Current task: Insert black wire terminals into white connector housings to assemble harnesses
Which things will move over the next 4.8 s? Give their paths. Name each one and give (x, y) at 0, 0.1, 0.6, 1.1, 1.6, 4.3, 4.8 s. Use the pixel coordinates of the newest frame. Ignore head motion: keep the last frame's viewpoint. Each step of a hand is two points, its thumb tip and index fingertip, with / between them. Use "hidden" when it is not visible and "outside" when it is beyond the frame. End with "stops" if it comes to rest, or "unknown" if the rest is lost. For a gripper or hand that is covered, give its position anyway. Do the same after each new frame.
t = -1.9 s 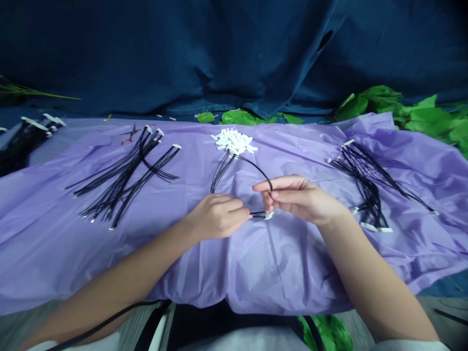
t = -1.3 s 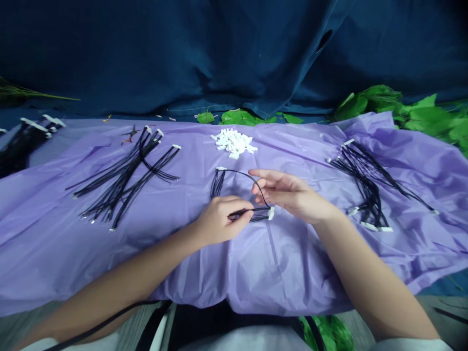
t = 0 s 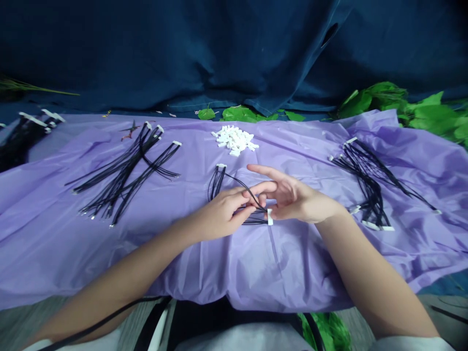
black wire harness with white connectors: (247, 218) (248, 218) (240, 222) (233, 228) (245, 218) hidden hidden
left hand: (254, 208)/(261, 209) (250, 208)/(261, 208) (240, 205)/(246, 206) (236, 205)/(242, 203) (232, 205)/(235, 183) unknown
right hand: (274, 220)/(250, 168) (277, 223)/(251, 168) (282, 215)/(258, 162) (279, 214)/(256, 159) (278, 204)/(266, 192) unknown

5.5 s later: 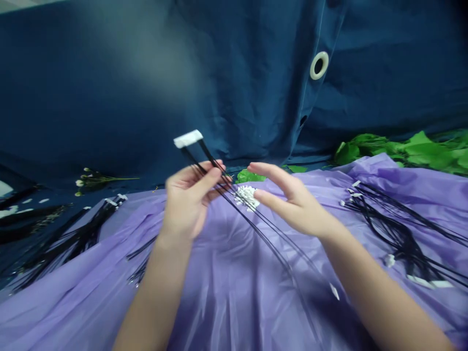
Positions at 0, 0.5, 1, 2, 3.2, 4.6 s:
black wire harness with white connectors: (245, 213) (253, 223) (248, 224) (251, 221) (285, 232) (268, 269)
left hand: (223, 171)/(219, 167) (248, 179)/(233, 162) (251, 184)/(244, 169) (228, 178)/(228, 172) (243, 196)/(241, 194) (253, 230)/(256, 231)
right hand: (255, 195)/(250, 168) (253, 189)/(260, 200) (262, 188)/(263, 198) (259, 191)/(256, 201) unknown

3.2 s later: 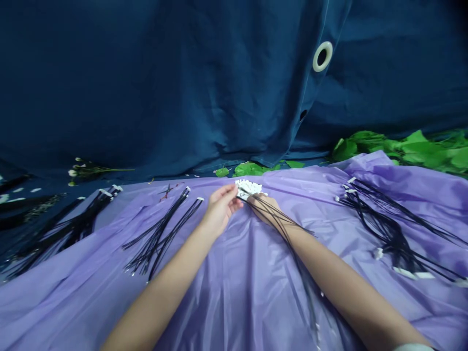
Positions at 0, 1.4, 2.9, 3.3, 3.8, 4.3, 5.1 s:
black wire harness with white connectors: (279, 224) (262, 260) (290, 265) (297, 261) (295, 277) (281, 276) (275, 277)
small white connector housing: hidden (254, 218) (246, 218) (248, 221) (245, 228) (246, 226) (245, 223)
left hand: (240, 189)/(237, 187) (249, 223)/(252, 223) (249, 221)/(245, 228) (252, 225)/(247, 231) (244, 217)/(249, 228) (243, 221)/(248, 234) (246, 220)/(247, 235)

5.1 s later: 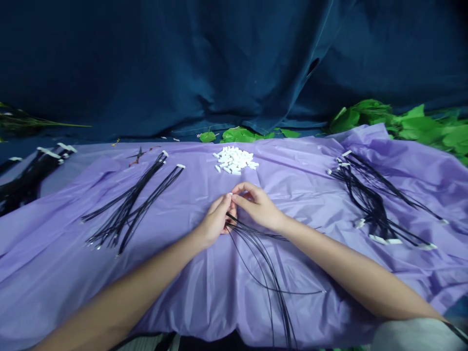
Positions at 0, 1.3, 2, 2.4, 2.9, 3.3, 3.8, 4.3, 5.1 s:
black wire harness with white connectors: (260, 249) (237, 254) (229, 246) (229, 247) (233, 250) (236, 252) stops
small white connector housing: (230, 195) (210, 193) (210, 191) (211, 191) (215, 193) (219, 197) stops
left hand: (232, 192)/(232, 208) (206, 190)/(216, 205) (208, 185)/(215, 201) (208, 185)/(214, 201) (213, 187)/(219, 203) (215, 190)/(222, 206) (217, 190)/(223, 208) (217, 191)/(223, 209) (216, 193)/(223, 212)
right hand: (233, 194)/(235, 192) (215, 218)/(222, 223) (255, 215)/(239, 212) (302, 120)/(284, 153) (234, 188)/(237, 190) (230, 194)/(231, 196) (231, 194)/(233, 197) (231, 194)/(234, 200) (230, 205)/(231, 204)

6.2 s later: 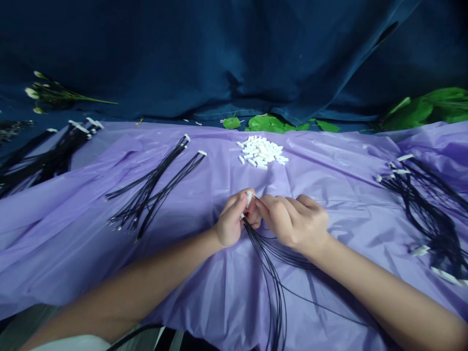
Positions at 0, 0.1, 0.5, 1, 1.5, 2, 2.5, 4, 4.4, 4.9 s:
small white connector housing: (249, 197) (249, 197) (252, 196) (254, 196) (250, 190) (248, 190) (246, 188) (249, 191) stops
left hand: (245, 192)/(249, 213) (246, 191)/(249, 213) (251, 194)/(252, 215) (253, 193)/(254, 215) (246, 183)/(249, 207) (247, 181)/(244, 206) (244, 178)/(246, 202) (248, 182)/(248, 206) (248, 184)/(251, 206) (248, 186)/(253, 207)
right hand: (260, 207)/(265, 205) (261, 208)/(265, 205) (261, 205)/(264, 201) (262, 200)/(265, 198) (265, 197)/(265, 191) (276, 186)/(276, 180) (277, 198)/(277, 203) (360, 131)/(337, 143) (278, 189)/(276, 191) (271, 195)/(269, 195)

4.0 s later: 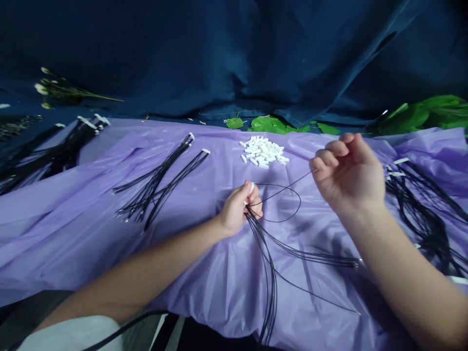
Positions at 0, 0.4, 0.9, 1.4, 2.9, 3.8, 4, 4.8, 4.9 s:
right hand: (356, 134)/(334, 144) (279, 186)/(277, 188) (272, 191)/(270, 192) (271, 190)/(267, 190) (269, 193)/(266, 189) (272, 190)/(272, 181) (276, 186)/(277, 189) (270, 187)/(275, 188) (270, 189)/(271, 190)

